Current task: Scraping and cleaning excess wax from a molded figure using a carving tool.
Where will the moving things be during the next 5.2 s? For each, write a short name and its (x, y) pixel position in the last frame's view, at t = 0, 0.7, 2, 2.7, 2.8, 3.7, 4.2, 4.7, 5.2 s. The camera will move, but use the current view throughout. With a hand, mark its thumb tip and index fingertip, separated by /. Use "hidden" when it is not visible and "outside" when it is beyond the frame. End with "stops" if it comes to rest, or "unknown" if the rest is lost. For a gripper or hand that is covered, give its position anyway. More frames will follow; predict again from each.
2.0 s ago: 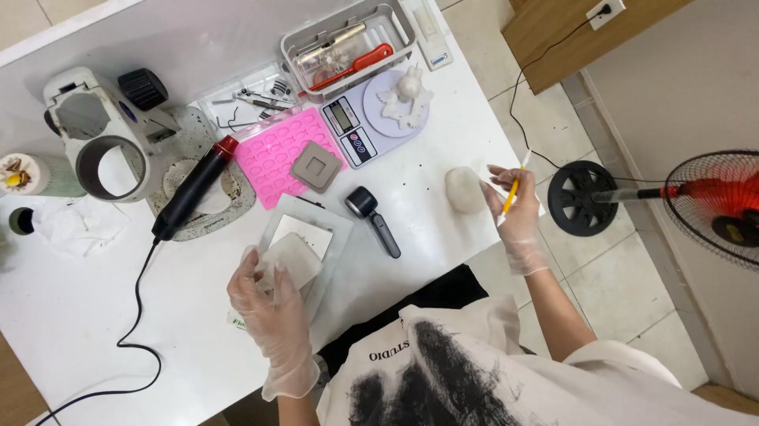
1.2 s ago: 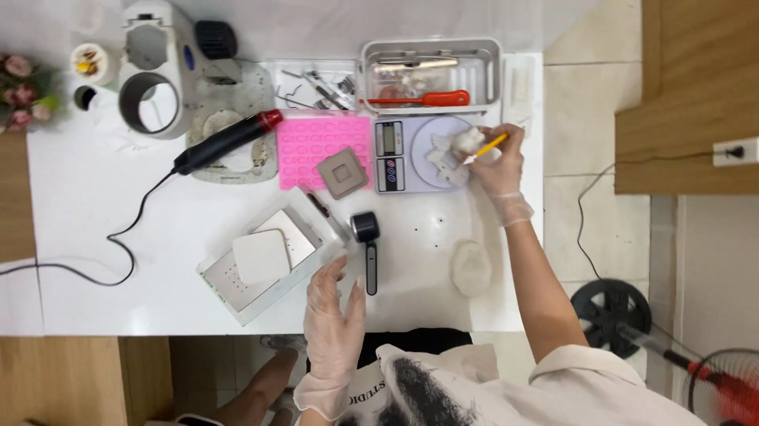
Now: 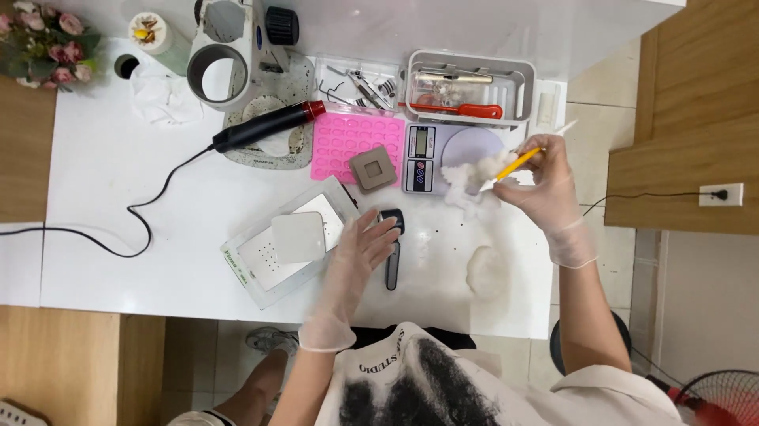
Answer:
yellow carving tool with white tips: (518, 163) (374, 195) (492, 282) (390, 297) (391, 298) (381, 310) (396, 308) (409, 296) (360, 254)
white wax rabbit figure on snowflake base: (477, 178) (333, 236) (307, 223) (325, 223) (321, 224) (301, 229) (331, 234) (290, 237) (262, 253)
left hand: (349, 223)/(376, 212) (306, 197)/(364, 209) (270, 203)/(323, 184) (288, 205)/(330, 179) (285, 206)/(327, 177) (321, 240)/(321, 185) (293, 215)/(333, 187) (248, 223)/(282, 189) (228, 250)/(254, 212)
right hand: (498, 181)/(533, 145) (361, 242)/(370, 177) (456, 253)/(442, 260) (351, 263)/(362, 257) (349, 265)/(361, 259) (342, 271)/(352, 278) (358, 262)/(368, 273) (366, 264)/(387, 272) (344, 235)/(353, 227)

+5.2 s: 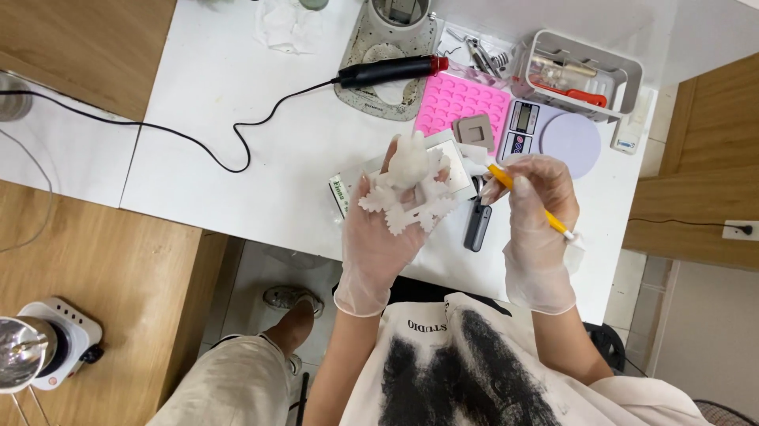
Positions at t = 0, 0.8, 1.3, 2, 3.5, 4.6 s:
yellow carving tool with white tips: (528, 199) (483, 162) (507, 125) (460, 126) (338, 131) (316, 148)
white wax rabbit figure on snowflake base: (407, 183) (440, 197) (457, 156) (415, 154) (392, 151) (392, 151)
small white electric hot plate: (57, 343) (57, 343) (57, 343) (57, 343) (62, 319) (100, 309)
steel melting pot with gold spoon: (18, 353) (18, 353) (18, 353) (18, 353) (18, 353) (66, 311)
left hand: (364, 175)/(401, 141) (396, 190)/(439, 168) (387, 199)/(423, 184) (249, 272)/(268, 247) (130, 303)/(70, 375) (133, 319)/(124, 333)
right hand: (521, 177)/(518, 172) (440, 206)/(460, 146) (461, 155)/(492, 105) (423, 147)/(449, 106) (321, 154)/(320, 104) (303, 163)/(293, 124)

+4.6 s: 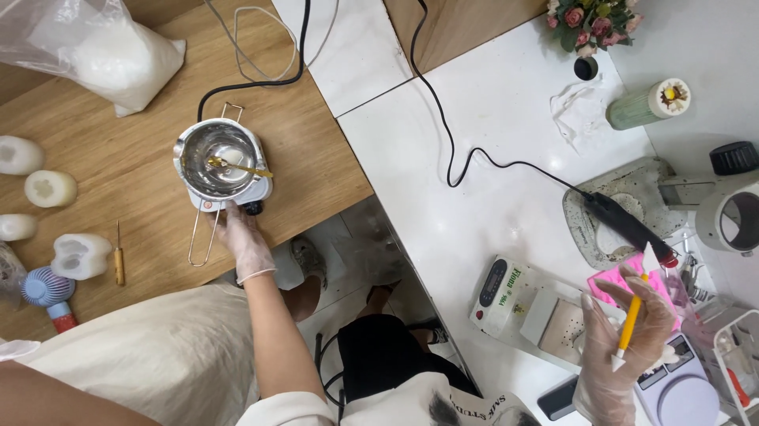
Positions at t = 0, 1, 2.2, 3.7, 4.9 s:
yellow carving tool with white tips: (632, 316) (601, 318) (533, 191) (425, 187) (397, 199)
small white electric hot plate: (229, 175) (323, 164) (322, 171) stops
steel melting pot with gold spoon: (219, 159) (352, 156) (464, 194) (337, 157) (326, 152)
left hand: (231, 203)/(205, 201) (328, 193)/(303, 185) (349, 256)/(348, 234) (322, 212)/(354, 216) (316, 204)/(344, 229)
right hand: (587, 300)/(635, 286) (555, 313)/(597, 290) (515, 182)/(527, 172) (415, 160)/(404, 173) (403, 186)/(400, 195)

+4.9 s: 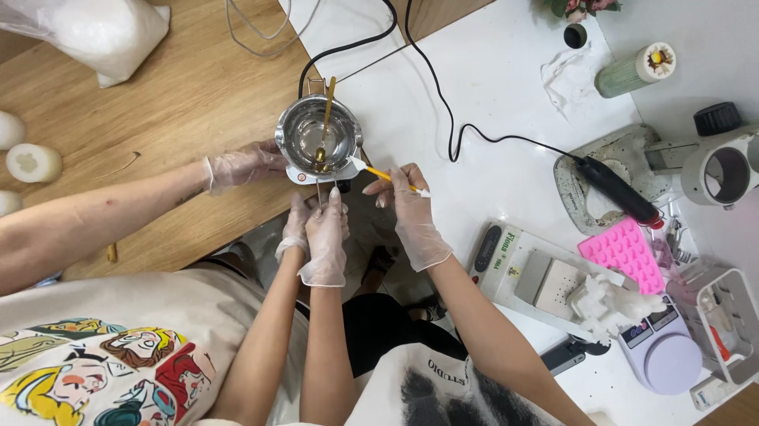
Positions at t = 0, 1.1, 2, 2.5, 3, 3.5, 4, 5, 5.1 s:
yellow carving tool with white tips: (390, 179) (410, 201) outside outside outside outside outside (630, 423) (630, 422)
white wax rabbit figure on snowflake base: (612, 306) (612, 306) (612, 306) (612, 306) (612, 306) (617, 336) (611, 336) (607, 359) (610, 362)
flat clear box with green label and perforated plate: (547, 282) (547, 282) (547, 282) (547, 282) (572, 312) (577, 333) (583, 338) (583, 349) (583, 349)
steel melting pot with gold spoon: (318, 135) (310, 136) (360, 209) (606, 268) stops
left hand: (311, 188)/(339, 212) (307, 182)/(337, 200) (342, 263)/(323, 220) (528, 316)/(509, 284) (587, 374)/(629, 299) (634, 367)/(663, 333) (626, 367)/(653, 323) (583, 385)/(618, 351) (585, 384)/(619, 353)
right hand: (396, 166)/(393, 175) (407, 194)/(403, 190) outside/(742, 414) outside/(738, 414) (719, 412)/(705, 401) outside/(711, 424) outside (623, 396)/(638, 416) (624, 395)/(638, 414)

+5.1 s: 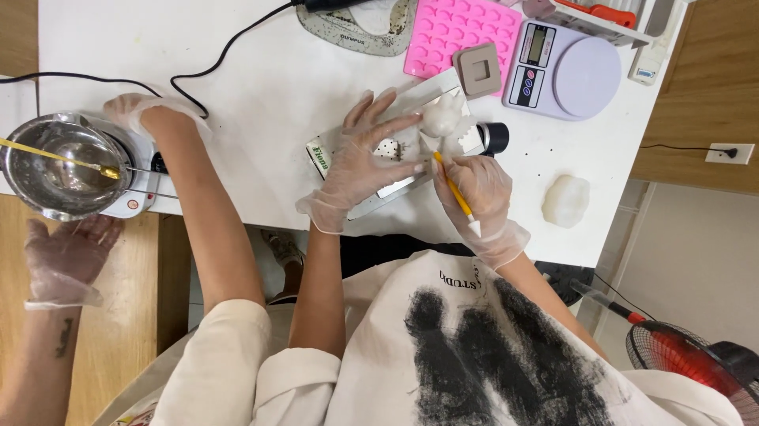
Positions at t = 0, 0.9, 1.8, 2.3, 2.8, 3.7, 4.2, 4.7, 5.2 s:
right hand: (435, 161)/(448, 171) (428, 160)/(443, 169) (428, 165)/(435, 161) (425, 165)/(429, 159) (429, 163)/(437, 162) (429, 161)/(438, 157) (429, 160)/(439, 157) (430, 160)/(436, 153) (427, 158)/(434, 149)

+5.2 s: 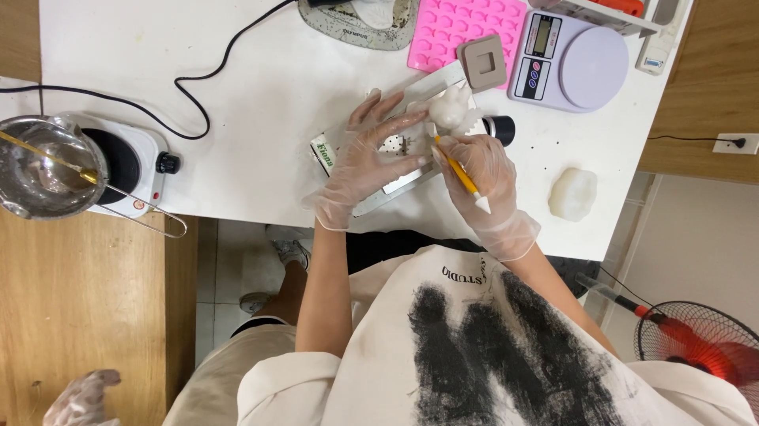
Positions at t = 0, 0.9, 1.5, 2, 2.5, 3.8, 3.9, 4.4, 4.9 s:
yellow carving tool with white tips: (457, 167) (468, 176) (454, 178) (474, 184) (537, 154) (512, 37) (518, 19) (524, 40) hidden
white wax rabbit figure on snowflake base: (445, 121) (446, 122) (446, 123) (440, 119) (440, 119) (465, 106) (466, 105) (500, 140) (522, 138)
flat clear box with green label and perforated plate: (397, 143) (397, 143) (397, 143) (397, 143) (408, 124) (394, 195) (394, 195) (394, 195) hidden
left hand: (424, 169)/(423, 118) (425, 171)/(422, 118) (423, 171)/(422, 116) (407, 163)/(396, 105) (409, 180)/(369, 93) (380, 109)/(432, 106) (384, 63)/(471, 69) (436, 94)/(478, 64) (462, 154)/outside
right hand: (437, 154)/(445, 145) (446, 159)/(466, 163) (437, 157)/(447, 154) (455, 160)/(472, 169) (517, 137)/(521, 138) (466, 108)/(478, 25) (478, 117)/(478, 9) (525, 156)/(466, 54) unknown

